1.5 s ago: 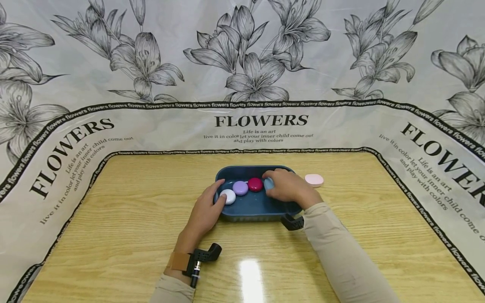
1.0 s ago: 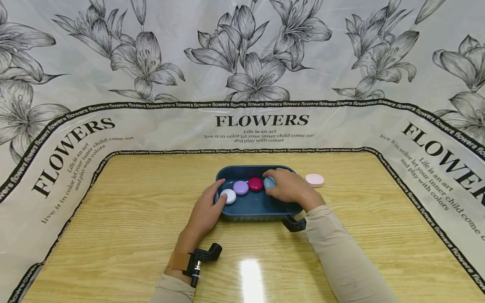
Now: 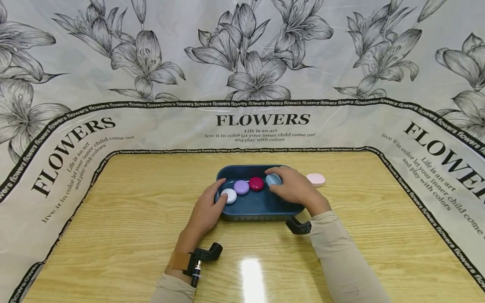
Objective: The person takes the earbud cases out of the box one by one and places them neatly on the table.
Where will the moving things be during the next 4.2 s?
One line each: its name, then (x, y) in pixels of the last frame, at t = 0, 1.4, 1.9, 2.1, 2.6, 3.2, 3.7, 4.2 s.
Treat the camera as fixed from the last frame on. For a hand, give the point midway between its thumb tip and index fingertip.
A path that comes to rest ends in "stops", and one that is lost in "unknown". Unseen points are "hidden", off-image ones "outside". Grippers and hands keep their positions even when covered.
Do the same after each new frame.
light blue earbud case: (274, 180) (281, 182) (288, 183) (293, 181) (302, 183) (319, 184) (323, 188) (323, 191)
right hand: (276, 178) (282, 180) (289, 181) (295, 178) (307, 180) (323, 181) (326, 186) (326, 190)

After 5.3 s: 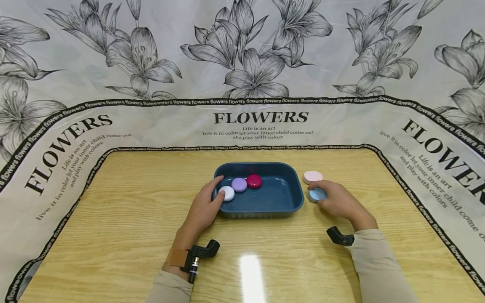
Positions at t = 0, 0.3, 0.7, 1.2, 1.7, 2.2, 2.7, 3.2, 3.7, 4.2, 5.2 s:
right hand: (321, 194) (320, 194) (320, 193) (317, 192) (318, 189) (315, 179) (301, 168) (284, 167) (271, 171) (263, 177) (259, 185)

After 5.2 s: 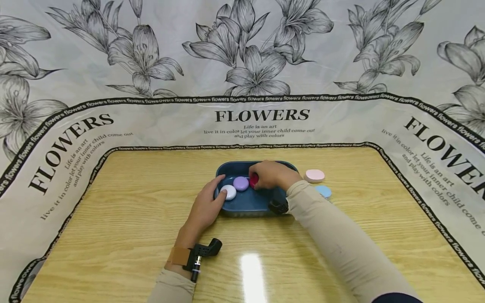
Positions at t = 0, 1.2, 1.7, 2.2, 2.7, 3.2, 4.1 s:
crimson round earbud case: (255, 179) (263, 178) (266, 177) (267, 174) (269, 174) (271, 173) (284, 164)
right hand: (260, 183) (268, 181) (269, 178) (270, 176) (269, 177) (271, 175) (283, 163)

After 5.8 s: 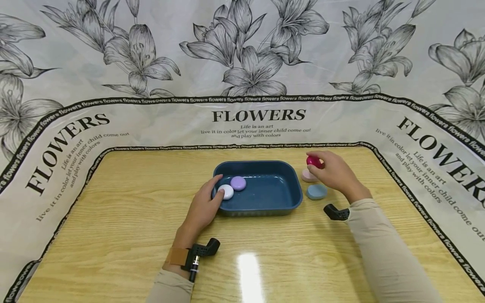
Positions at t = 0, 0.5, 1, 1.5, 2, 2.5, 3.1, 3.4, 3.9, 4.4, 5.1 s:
crimson round earbud case: (314, 162) (322, 164) (328, 166) (330, 171) (330, 173) stops
right hand: (315, 160) (324, 162) (329, 164) (330, 169) (331, 172) (332, 173) (333, 173) (333, 169) (332, 163) (313, 155) (285, 157)

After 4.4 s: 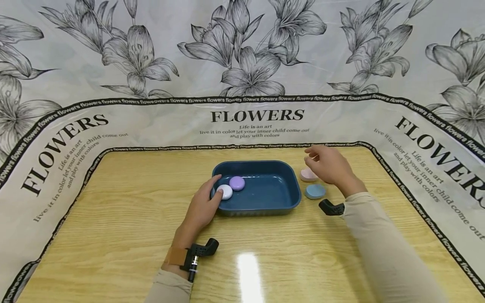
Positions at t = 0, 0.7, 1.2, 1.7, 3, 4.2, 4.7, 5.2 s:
purple round earbud case: (236, 183) (236, 183) (236, 183) (236, 183) (236, 182) (237, 179) (236, 175) (240, 169)
right hand: (312, 155) (284, 157) (261, 170) (253, 176) (241, 182) (240, 178) (241, 174) (244, 169)

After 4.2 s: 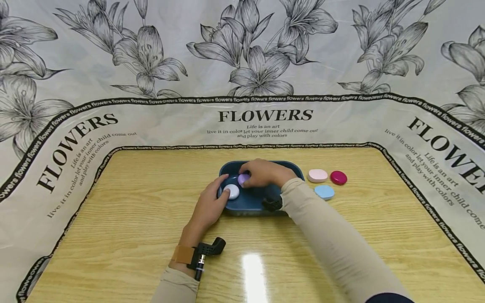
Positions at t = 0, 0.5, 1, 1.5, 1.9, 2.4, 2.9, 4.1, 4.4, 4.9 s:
purple round earbud case: (244, 179) (244, 175) (248, 169) (253, 168) (260, 166) (273, 167) (286, 170) (320, 171) (329, 171) (343, 175)
right hand: (247, 179) (248, 174) (252, 169) (257, 168) (264, 166) (277, 165) (290, 167) (325, 166) (335, 165) (348, 170)

